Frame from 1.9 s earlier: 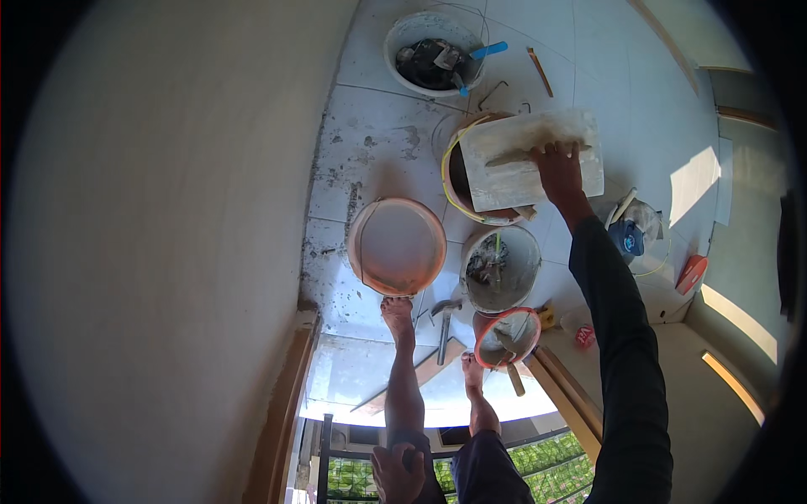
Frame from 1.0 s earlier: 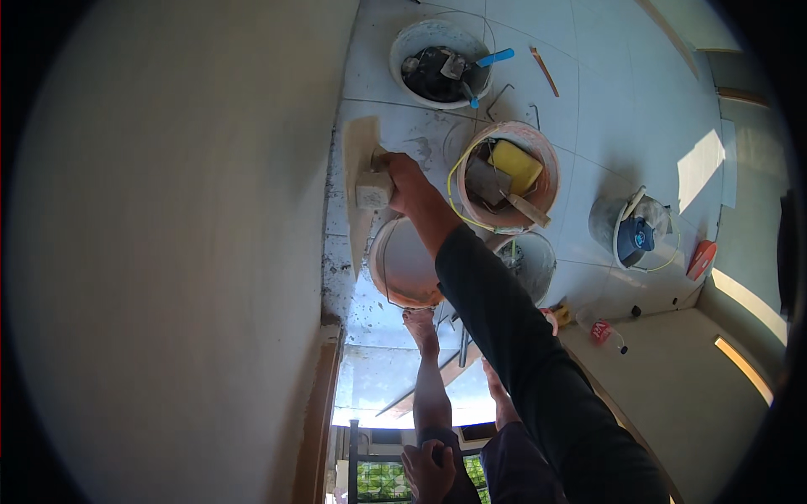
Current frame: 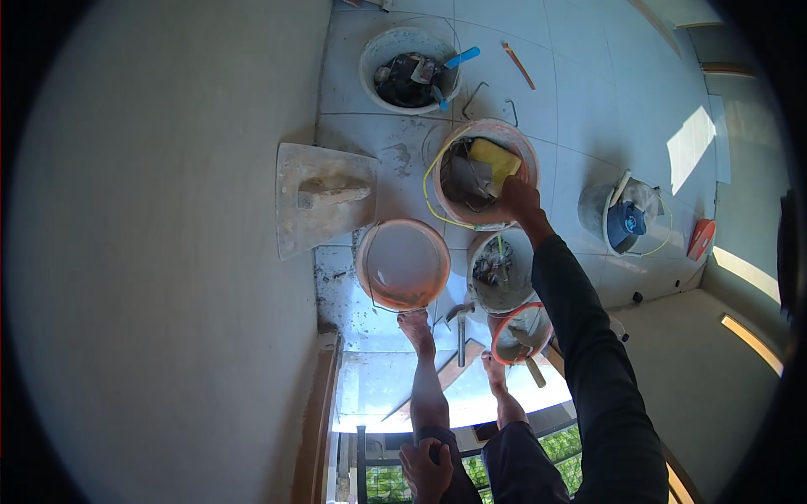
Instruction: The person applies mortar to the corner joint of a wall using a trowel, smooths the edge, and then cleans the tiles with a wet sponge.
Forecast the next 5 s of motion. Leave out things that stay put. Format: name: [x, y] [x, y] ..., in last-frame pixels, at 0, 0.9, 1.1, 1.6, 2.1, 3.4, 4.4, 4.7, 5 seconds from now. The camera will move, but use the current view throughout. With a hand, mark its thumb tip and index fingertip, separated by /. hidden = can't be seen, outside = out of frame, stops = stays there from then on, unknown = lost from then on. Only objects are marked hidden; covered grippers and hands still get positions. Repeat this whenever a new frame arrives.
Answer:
left hand: [447, 447]/[436, 444] outside outside outside outside outside outside stops
right hand: [500, 206]/[505, 193] outside/[501, 501] outside outside outside outside outside outside outside

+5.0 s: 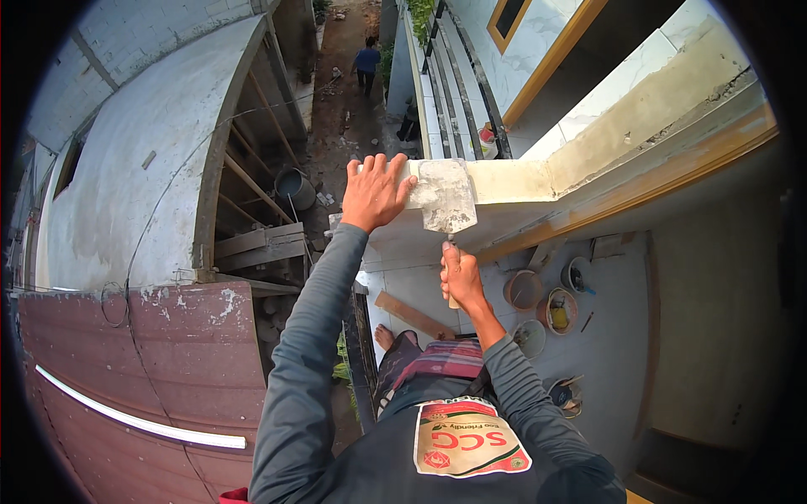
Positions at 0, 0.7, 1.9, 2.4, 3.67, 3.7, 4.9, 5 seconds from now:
wooden-handled metal trowel: [446, 197] [458, 208] [434, 189] [395, 189] [383, 168] [373, 172] stops
left hand: [412, 178]/[401, 159] [371, 159]/[374, 144] [302, 171]/[307, 161] [359, 203]/[357, 197] [331, 198]/[352, 178] [332, 198]/[353, 178] [337, 199]/[363, 178] [337, 201]/[363, 179]
right hand: [450, 243]/[447, 263] [452, 252]/[448, 274] [433, 237]/[429, 258] [401, 238]/[403, 261] [391, 227]/[400, 241] [389, 225]/[399, 239] stops

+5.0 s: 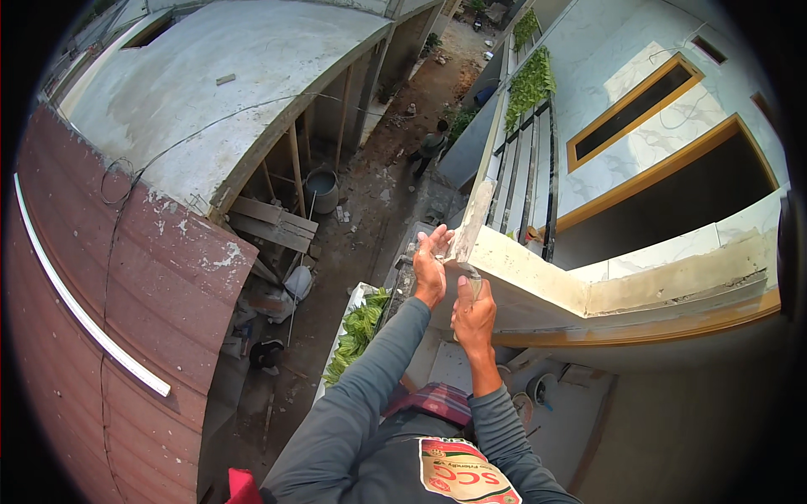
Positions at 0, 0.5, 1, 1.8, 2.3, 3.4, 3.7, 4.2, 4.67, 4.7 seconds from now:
wooden-handled metal trowel: [472, 223] [465, 233] [456, 235] [489, 292] [555, 313] [556, 322] [536, 310] [526, 294] [485, 248] [495, 255]
left hand: [418, 232]/[445, 226] [417, 232]/[445, 228] [405, 235]/[431, 229] [381, 160]/[353, 171] [496, 300]/[517, 272] [472, 256]/[472, 221] [472, 261]/[471, 229] [422, 239]/[418, 216] [402, 193]/[396, 191] [412, 193]/[389, 188]
right hand: [461, 279]/[464, 291] [458, 284]/[460, 298] [454, 282]/[456, 295] [473, 347]/[468, 353] [537, 356]/[518, 357] [529, 361]/[531, 359] [516, 351]/[521, 345] [498, 334]/[513, 325] [466, 302]/[479, 289] [475, 305]/[488, 294]

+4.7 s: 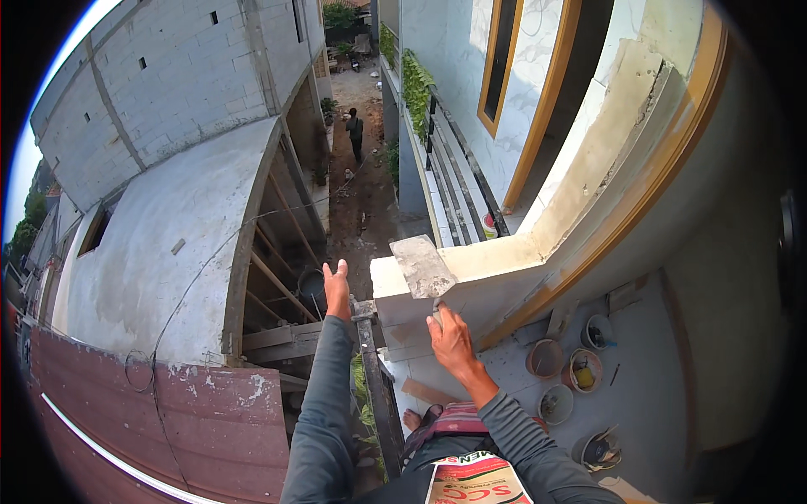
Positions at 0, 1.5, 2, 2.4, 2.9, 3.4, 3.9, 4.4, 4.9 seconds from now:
wooden-handled metal trowel: [422, 267] [464, 290] [473, 287] [504, 258] [512, 267] [496, 277] [502, 268] [514, 253] [544, 245]
left hand: [337, 261]/[325, 266] [405, 257]/[396, 244] [404, 260]/[394, 248] [405, 260]/[394, 248] [403, 259]/[393, 247] [402, 261]/[391, 250] [404, 260]/[392, 249] stops
right hand: [431, 317]/[439, 301] [477, 325]/[485, 336] [488, 319]/[493, 331] [512, 291]/[517, 304] [526, 298]/[531, 309] [508, 309]/[511, 323] [514, 299]/[517, 312] [523, 284]/[528, 298] [541, 276]/[529, 292]

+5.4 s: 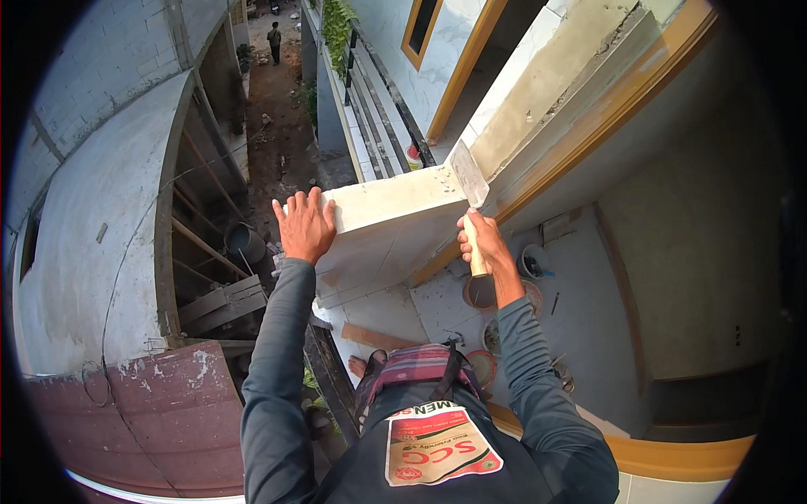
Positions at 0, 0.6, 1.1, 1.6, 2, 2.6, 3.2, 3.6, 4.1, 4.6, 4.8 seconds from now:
wooden-handled metal trowel: [468, 174] [456, 171] [443, 176] [407, 190] [418, 184] [280, 204] [414, 205] [292, 208] [431, 198] [360, 224] [359, 217]
left hand: [328, 202]/[314, 190] [330, 200]/[317, 190] [332, 200]/[318, 189] [332, 199]/[319, 190] [255, 202]/[259, 187] [238, 235]/[266, 208] [258, 203]/[270, 196] [239, 222]/[274, 203] [378, 247]/[376, 212] [296, 227]/[265, 206] unknown
right hand: [471, 206]/[461, 224] [457, 206]/[450, 225] [445, 214]/[438, 234] [407, 228]/[402, 250] [434, 212]/[421, 225] [292, 241]/[291, 259] [435, 225]/[419, 238] [300, 238]/[294, 257] [439, 226]/[423, 236] [376, 251]/[360, 267] [365, 267]/[354, 278]

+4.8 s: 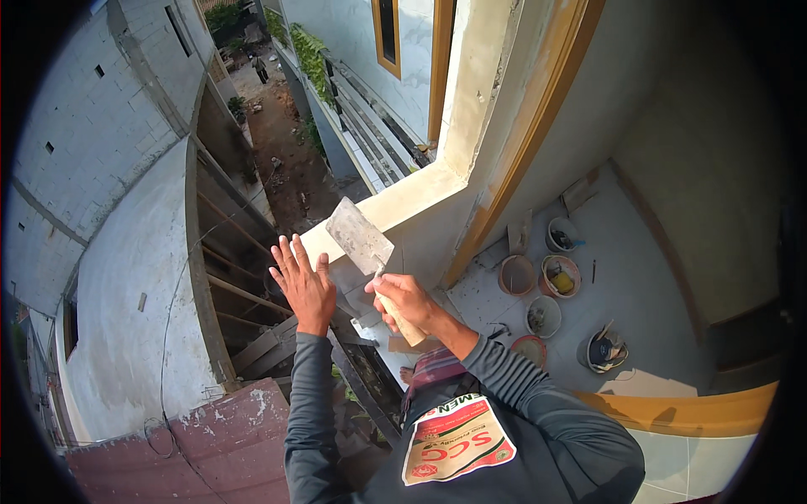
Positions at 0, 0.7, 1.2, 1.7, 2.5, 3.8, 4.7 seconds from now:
wooden-handled metal trowel: [359, 236] [539, 59] outside outside outside outside outside
right hand: [373, 280]/[369, 293] [563, 148]/[579, 120] [610, 73]/[611, 75] [588, 26]/[603, 53] [589, 41]/[605, 72] [611, 71]/[619, 102] [609, 22]/[633, 61]

